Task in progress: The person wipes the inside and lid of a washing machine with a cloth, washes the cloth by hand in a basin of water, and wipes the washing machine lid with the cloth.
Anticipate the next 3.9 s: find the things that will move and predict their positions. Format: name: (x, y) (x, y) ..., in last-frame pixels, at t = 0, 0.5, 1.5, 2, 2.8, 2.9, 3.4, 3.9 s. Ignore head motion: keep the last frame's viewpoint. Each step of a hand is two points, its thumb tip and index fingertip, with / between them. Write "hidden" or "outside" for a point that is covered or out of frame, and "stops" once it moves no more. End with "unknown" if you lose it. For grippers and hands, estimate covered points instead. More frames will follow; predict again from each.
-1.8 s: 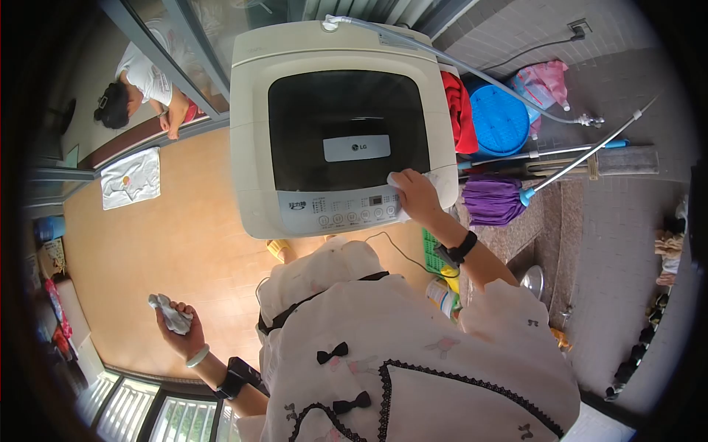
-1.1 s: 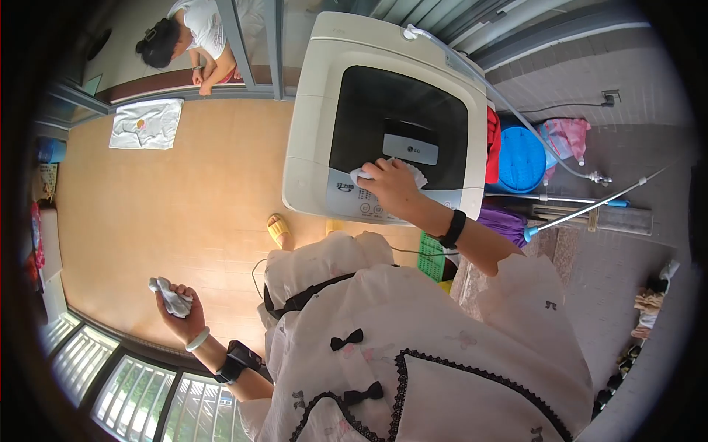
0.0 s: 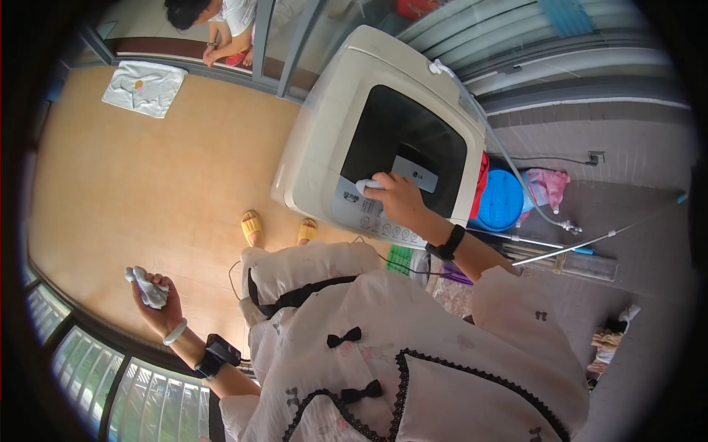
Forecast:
crumpled grey-white cloth: (148, 288) (149, 286) (150, 289) (143, 275) (153, 255) (156, 261) (144, 279) (142, 278)
white wiping cloth: (368, 186) (370, 154) (373, 149) (370, 181) (388, 173) (395, 158) (393, 144) (444, 172)
left hand: (135, 280)/(140, 269) (135, 278)/(141, 267) (134, 286)/(137, 278) (129, 269)/(133, 257) (137, 242)/(147, 232) (139, 247)/(149, 238) (128, 265)/(136, 256) (126, 266)/(134, 255)
right hand: (381, 193)/(365, 189) (372, 149)/(361, 142) (382, 152)/(368, 144) (382, 185)/(368, 178) (391, 177)/(382, 167) (399, 157)/(393, 146) (395, 150)/(387, 138) (444, 169)/(445, 159)

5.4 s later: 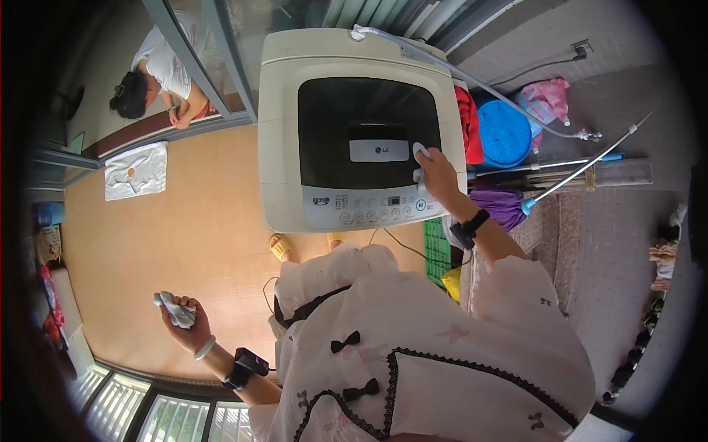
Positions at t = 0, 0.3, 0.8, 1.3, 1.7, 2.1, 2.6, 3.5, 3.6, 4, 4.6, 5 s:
crumpled grey-white cloth: (177, 311) (182, 304) (176, 308) (176, 310) (175, 291) (181, 277) (337, 166) (363, 147) (365, 145) (370, 131) hidden hidden
white wiping cloth: (419, 158) (340, 178) (306, 184) (364, 167) (445, 172) (432, 183) (441, 215) (442, 225) (436, 223) (418, 196) (414, 150) (342, 154)
washing machine lid with dark window: (370, 131) (370, 131) (370, 131) (370, 131) (370, 131) (370, 131) (370, 131) (382, 129) (384, 130) (388, 127) (390, 95) (386, 92)
left hand: (162, 303)/(167, 293) (166, 294)/(174, 285) (159, 300)/(167, 291) (159, 302)/(166, 292) (160, 281)/(166, 271) (165, 267)/(173, 255) (348, 155)/(341, 147) (389, 141)/(371, 138) (394, 135)/(374, 133) (405, 120)/(384, 116) (287, 123)/(291, 95) (294, 113)/(289, 96)
right hand: (422, 167)/(416, 151) (352, 192)/(341, 179) (322, 195)/(311, 189) (376, 185)/(366, 168) (442, 178)/(440, 166) (436, 188)/(432, 175) (446, 213)/(446, 198) (444, 222)/(444, 209) (436, 220)/(435, 206) (421, 174)/(411, 170) (421, 136)/(421, 126) (339, 148)/(336, 143)

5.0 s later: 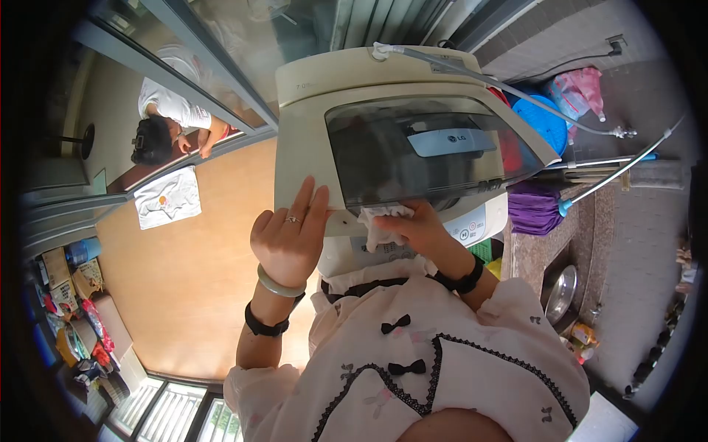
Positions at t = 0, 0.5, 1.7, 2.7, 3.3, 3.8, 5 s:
white wiping cloth: (382, 223) (380, 231) (368, 204) (531, 177) (520, 206) (493, 226) (471, 202)
washing machine lid with dark window: (420, 149) (415, 149) (419, 154) (421, 168) (406, 168) stops
left hand: (327, 202)/(319, 187) (319, 207)/(318, 192) (328, 209)/(317, 200) (319, 234)/(321, 219) (325, 235)/(331, 218) (316, 232)/(315, 224) (364, 220)/(362, 216)
right hand: (378, 220)/(374, 208) (392, 219)/(388, 202) (384, 230)/(372, 213) (520, 176)/(535, 165) (519, 199)/(524, 188) (491, 208)/(491, 200) (475, 200)/(476, 199)

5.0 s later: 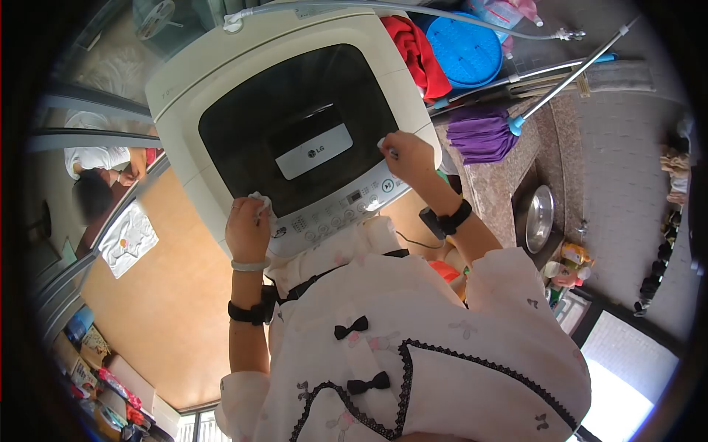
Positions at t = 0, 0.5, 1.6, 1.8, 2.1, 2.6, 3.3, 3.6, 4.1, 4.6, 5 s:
crumpled grey-white cloth: (260, 203) (262, 205) (262, 206) (262, 205) (262, 205) (263, 203) (262, 203) (264, 203) (245, 168) (278, 139) (254, 193)
white wiping cloth: (385, 146) (383, 146) (394, 145) (391, 144) (388, 148) (385, 146) (369, 117) (367, 112) (362, 148) (367, 135) (374, 76)
left hand: (264, 206)/(260, 202) (263, 205)/(259, 202) (264, 205)/(259, 203) (265, 205)/(259, 203) (264, 205)/(259, 202) (263, 205)/(259, 202) (265, 204)/(261, 202) (264, 204)/(261, 201) (249, 169)/(245, 168) (275, 145)/(277, 138) (261, 202)/(258, 195)
right hand: (390, 143)/(390, 141) (391, 148)/(387, 148) (387, 131)/(391, 125) (384, 140)/(391, 133) (383, 145)/(390, 138) (383, 141)/(389, 134) (364, 118)/(369, 114) (361, 114)/(368, 110) (357, 142)/(365, 135) (367, 129)/(372, 125) (369, 74)/(374, 67)

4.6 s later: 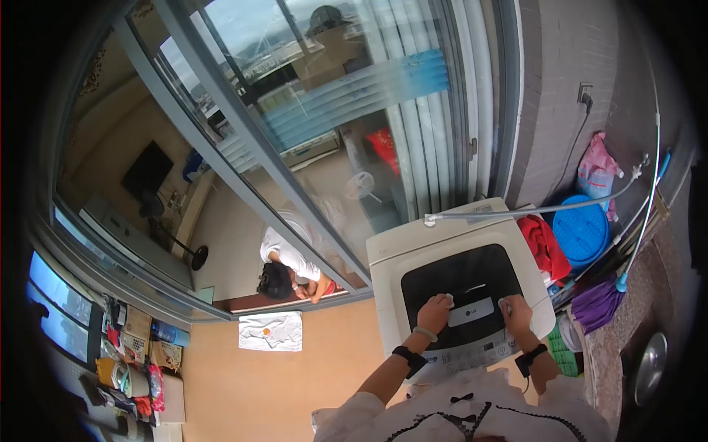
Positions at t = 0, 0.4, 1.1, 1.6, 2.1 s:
crumpled grey-white cloth: (448, 299) (424, 328) (368, 384) (368, 417) outside
white wiping cloth: (503, 304) (511, 264) (424, 326) (512, 327) (559, 290)
left hand: (445, 303)/(448, 299) (426, 336)/(426, 330) (367, 378)/(362, 376) (356, 411)/(357, 406) (337, 440)/(336, 437)
right hand: (504, 300)/(507, 297) (508, 263)/(511, 258) (407, 347)/(406, 345) (508, 325)/(506, 321) (560, 284)/(561, 278)

